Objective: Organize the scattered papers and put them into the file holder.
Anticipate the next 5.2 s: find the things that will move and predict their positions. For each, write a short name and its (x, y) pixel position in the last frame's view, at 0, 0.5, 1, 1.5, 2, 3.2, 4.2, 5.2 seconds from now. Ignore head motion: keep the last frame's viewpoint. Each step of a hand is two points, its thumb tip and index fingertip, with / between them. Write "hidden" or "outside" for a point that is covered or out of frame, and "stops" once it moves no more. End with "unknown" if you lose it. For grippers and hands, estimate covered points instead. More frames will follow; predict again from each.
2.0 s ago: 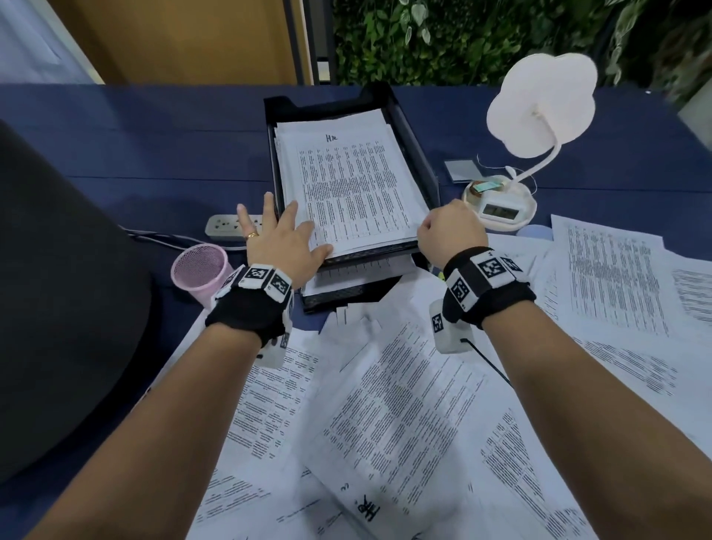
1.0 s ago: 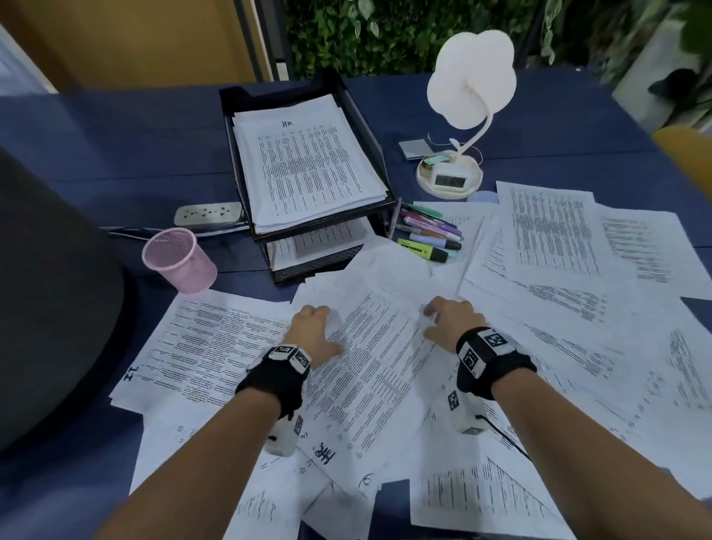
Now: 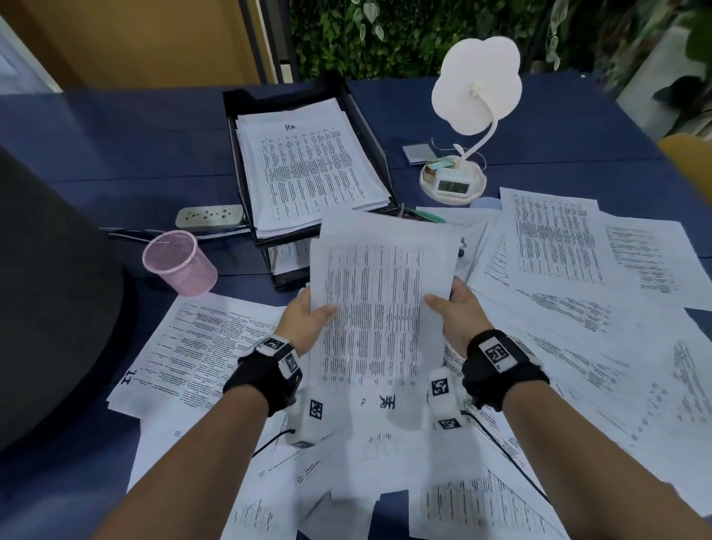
paper stack marked HR: (378, 312) (380, 231) (388, 237) (402, 300) (402, 303) (401, 314) (408, 326) (430, 314)
printed sheet marked IT in black: (200, 354) (200, 354) (200, 354) (191, 349) (265, 348) (393, 328) (407, 335) hidden
printed sheet with table: hidden hidden hidden hidden hidden (272, 407) (265, 400) (380, 270)
left hand: (334, 302)/(334, 285) (328, 224)/(297, 213) (333, 242)/(331, 229) (285, 331)/(303, 306) (301, 318)/(295, 307) (344, 283)/(351, 256) (292, 354)/(287, 311) (305, 216)/(305, 204)
right hand: (423, 298)/(423, 281) (426, 259)/(441, 233) (443, 265)/(442, 247) (448, 321)/(448, 313) (447, 322)/(447, 312) (436, 319)/(442, 312) (463, 325)/(464, 317) (466, 321)/(467, 325)

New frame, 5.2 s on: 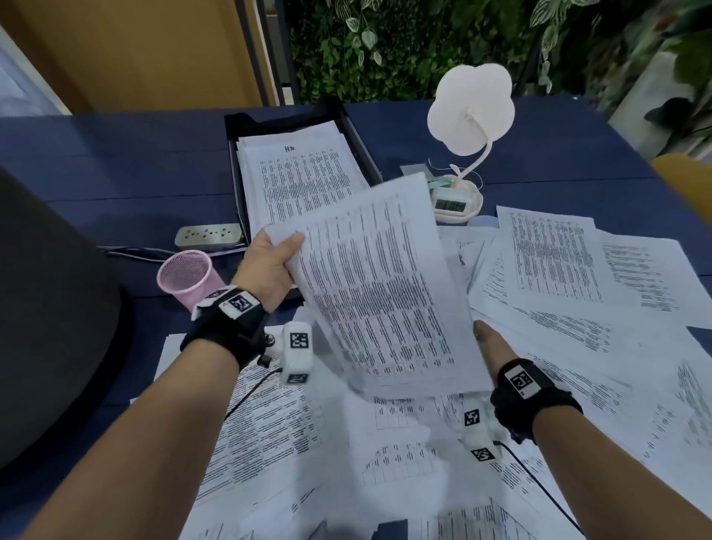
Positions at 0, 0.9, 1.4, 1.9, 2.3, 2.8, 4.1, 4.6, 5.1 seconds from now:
paper stack marked HR: (428, 334) (404, 344) (407, 346) (408, 350) (408, 352) (410, 348) (405, 346) (402, 353) (416, 349)
printed sheet with table: (376, 292) (385, 358) (409, 359) (409, 360) (410, 364) (413, 360) hidden hidden hidden
printed sheet with table: (258, 429) (258, 429) (258, 429) (272, 428) (269, 429) (285, 303) (383, 335) (405, 354) (419, 348)
left hand: (302, 237)/(302, 225) (313, 308)/(335, 288) (333, 308)/(342, 275) (301, 373)/(293, 325) (297, 356)/(294, 336) (305, 240)/(300, 247) (326, 279)/(349, 254) (369, 317)/(366, 269) (378, 318)/(358, 301)
right hand: (465, 340)/(467, 345) (468, 321)/(466, 322) (463, 351)/(461, 338) (463, 352)/(461, 334) (465, 351)/(464, 334) (464, 351)/(463, 337) (467, 316)/(468, 325) (457, 340)/(459, 335) (472, 337)/(472, 319)

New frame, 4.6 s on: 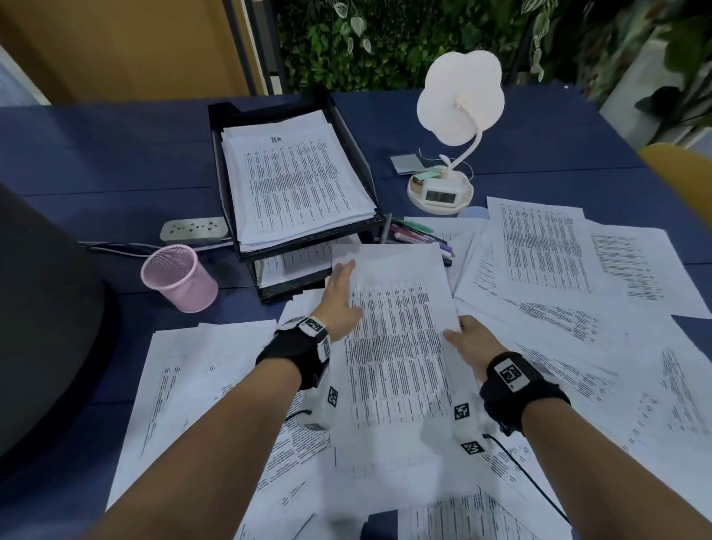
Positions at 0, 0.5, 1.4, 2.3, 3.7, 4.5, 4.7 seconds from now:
paper stack marked HR: (392, 345) (406, 341) (405, 362) (406, 250) (294, 159) (289, 177) (291, 179)
printed sheet with table: (392, 347) (406, 341) (405, 363) (406, 251) (292, 158) (289, 177) (291, 179)
left hand: (358, 310)/(355, 261) (367, 311)/(347, 294) (357, 322)/(353, 313) (343, 270)/(334, 246) (249, 202)/(241, 168) (256, 203)/(247, 175) (228, 211)/(200, 192)
right hand: (446, 331)/(449, 327) (461, 329)/(461, 310) (468, 363)/(459, 352) (462, 280)/(464, 253) (388, 216)/(373, 205) (373, 205)/(372, 200) (385, 245)/(387, 248)

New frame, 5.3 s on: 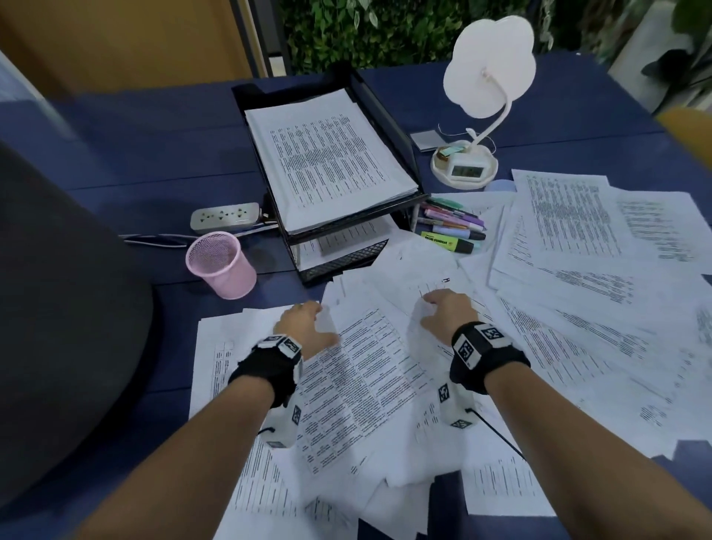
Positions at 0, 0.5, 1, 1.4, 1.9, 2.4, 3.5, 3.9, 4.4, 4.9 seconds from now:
paper stack marked IT in red: (354, 384) (365, 350) (378, 251) (389, 224) (399, 192) (395, 246) (384, 311) (360, 269) (346, 233) (340, 213)
left hand: (337, 336)/(319, 306) (328, 310)/(320, 304) (323, 238)/(320, 215) (325, 216)/(300, 191) (322, 205)/(322, 187) (345, 248)/(335, 221) (345, 309)/(339, 301) (328, 320)/(334, 309) (305, 264)/(301, 262) (306, 259)/(307, 260)
right hand: (428, 317)/(426, 296) (410, 338)/(429, 297) (426, 256)/(432, 248) (451, 221)/(461, 194) (456, 217)/(466, 194) (446, 264)/(447, 234) (447, 316)/(444, 319) (419, 264)/(423, 258) (403, 260)/(411, 246) (394, 233)/(395, 229)

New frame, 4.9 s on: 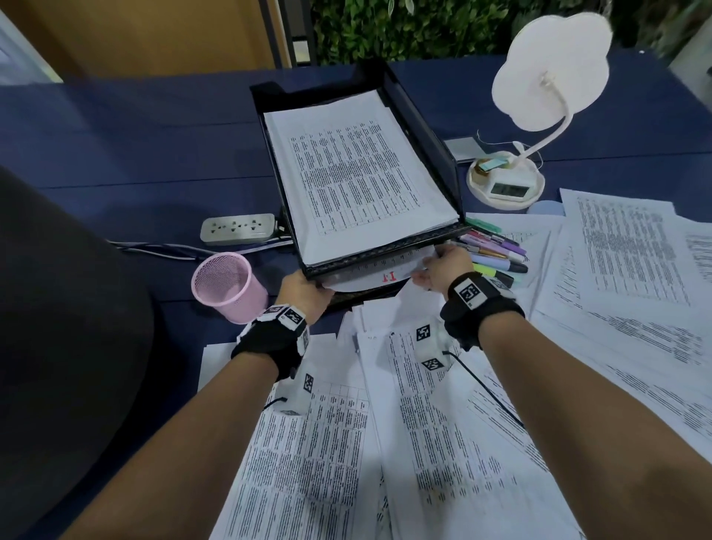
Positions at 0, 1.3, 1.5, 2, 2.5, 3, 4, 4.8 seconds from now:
paper stack marked IT in red: (373, 271) (445, 360) stops
paper stack marked H.R. in the corner: (434, 418) (423, 395) (422, 394) (409, 343) (422, 228) (412, 253) (425, 251) (396, 177)
left hand: (323, 286)/(325, 286) (393, 362)/(378, 346) (389, 358)/(359, 335) (372, 324)/(361, 301) (373, 239)/(355, 207) (351, 269)/(322, 240) (384, 248)/(366, 218) (336, 207)/(316, 202)
right hand: (423, 261)/(424, 255) (451, 400)/(468, 336) (452, 426)/(459, 344) (477, 360)/(501, 318) (514, 257)/(511, 232) (513, 284)/(519, 261) (505, 274)/(513, 244) (535, 273)/(538, 269)

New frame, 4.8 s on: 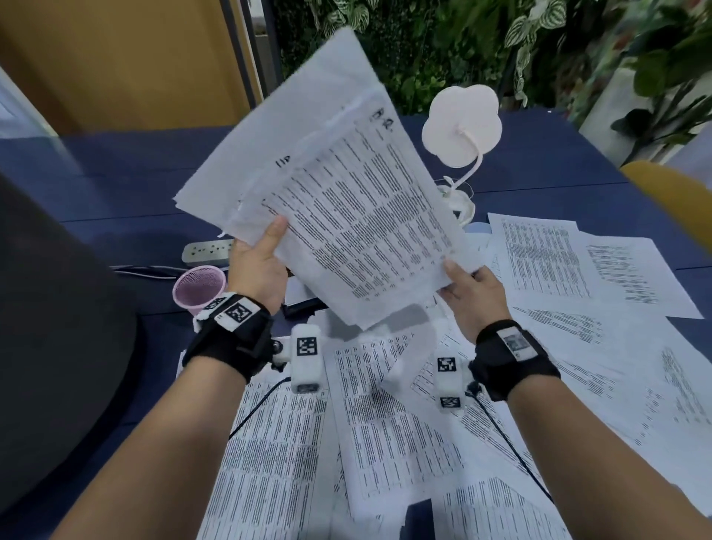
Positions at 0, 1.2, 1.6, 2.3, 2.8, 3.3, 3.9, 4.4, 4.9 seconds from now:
paper stack marked H.R. in the corner: (345, 200) (396, 303) (392, 302) (385, 292) (397, 212) (388, 231) (370, 223) (318, 170) (310, 194)
left hand: (286, 211)/(276, 214) (341, 296)/(340, 286) (337, 290)/(328, 286) (339, 249)/(329, 238) (288, 205)/(287, 202) (334, 252)/(326, 239) (323, 268)/(320, 258) (280, 233)/(269, 203) (289, 238)/(277, 230)
right hand: (444, 263)/(447, 261) (447, 300)/(447, 285) (452, 263)/(456, 239) (433, 253)/(427, 261) (459, 250)/(454, 249) (436, 284)/(435, 258) (420, 302)/(421, 292) (388, 234)/(380, 231) (374, 215)/(376, 208)

